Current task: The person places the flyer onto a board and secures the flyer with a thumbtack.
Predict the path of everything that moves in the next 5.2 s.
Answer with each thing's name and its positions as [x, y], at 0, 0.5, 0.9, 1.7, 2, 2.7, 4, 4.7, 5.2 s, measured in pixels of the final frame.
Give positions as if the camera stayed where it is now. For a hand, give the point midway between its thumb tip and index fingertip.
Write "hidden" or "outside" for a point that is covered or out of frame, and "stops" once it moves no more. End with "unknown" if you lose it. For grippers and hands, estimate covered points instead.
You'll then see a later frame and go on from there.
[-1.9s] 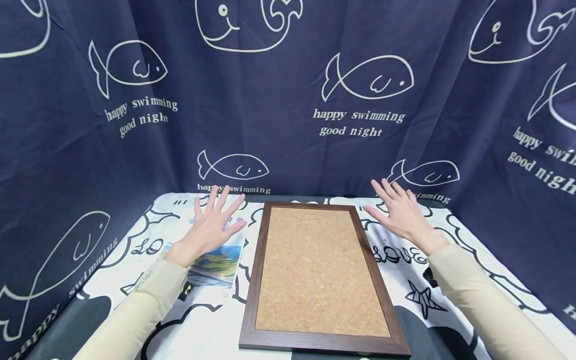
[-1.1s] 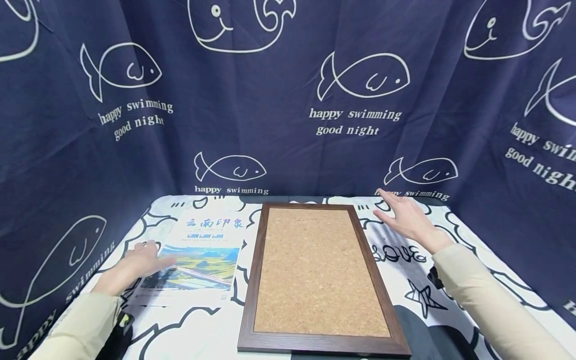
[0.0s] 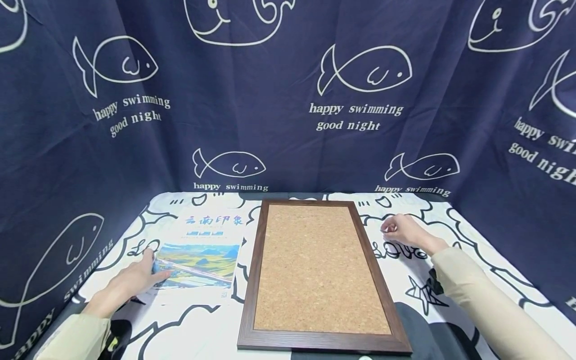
landscape picture flyer: [200, 250] [200, 250] [200, 250] [201, 247] [203, 238] [215, 223] [288, 224] [303, 240] [310, 248]
left hand: [163, 263] [162, 264] [154, 265] [152, 263] [154, 260] [168, 246] [245, 242] [265, 252] [277, 260]

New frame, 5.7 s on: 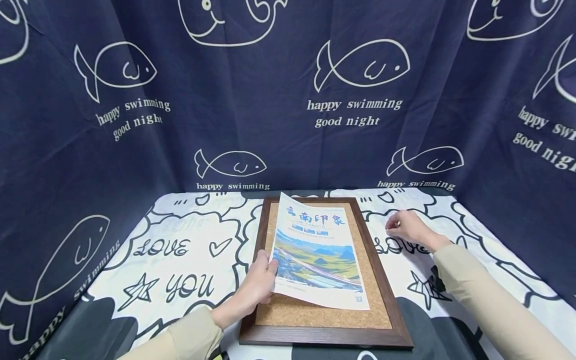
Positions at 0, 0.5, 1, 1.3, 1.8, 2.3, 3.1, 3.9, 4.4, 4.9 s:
small thumbtack: [387, 229] [387, 229] [382, 216] [361, 210] [327, 204] [313, 206] stops
left hand: [281, 261] [281, 266] [284, 261] [298, 269] unknown
right hand: [393, 232] [394, 231] [389, 220] [369, 213] [334, 205] [319, 206] stops

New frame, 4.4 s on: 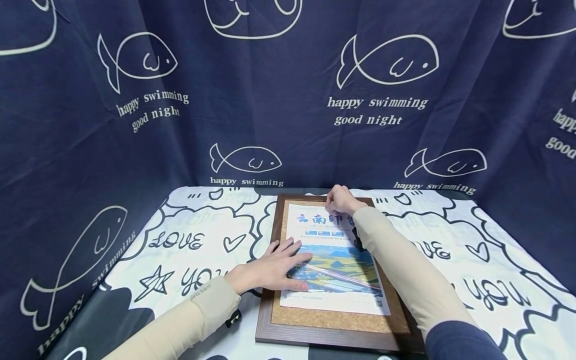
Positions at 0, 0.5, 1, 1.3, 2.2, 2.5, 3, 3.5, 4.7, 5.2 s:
right hand: [333, 209] [333, 210] [333, 209] [334, 207] [333, 207] [333, 207] [333, 207] [333, 207] [334, 208] [338, 198]

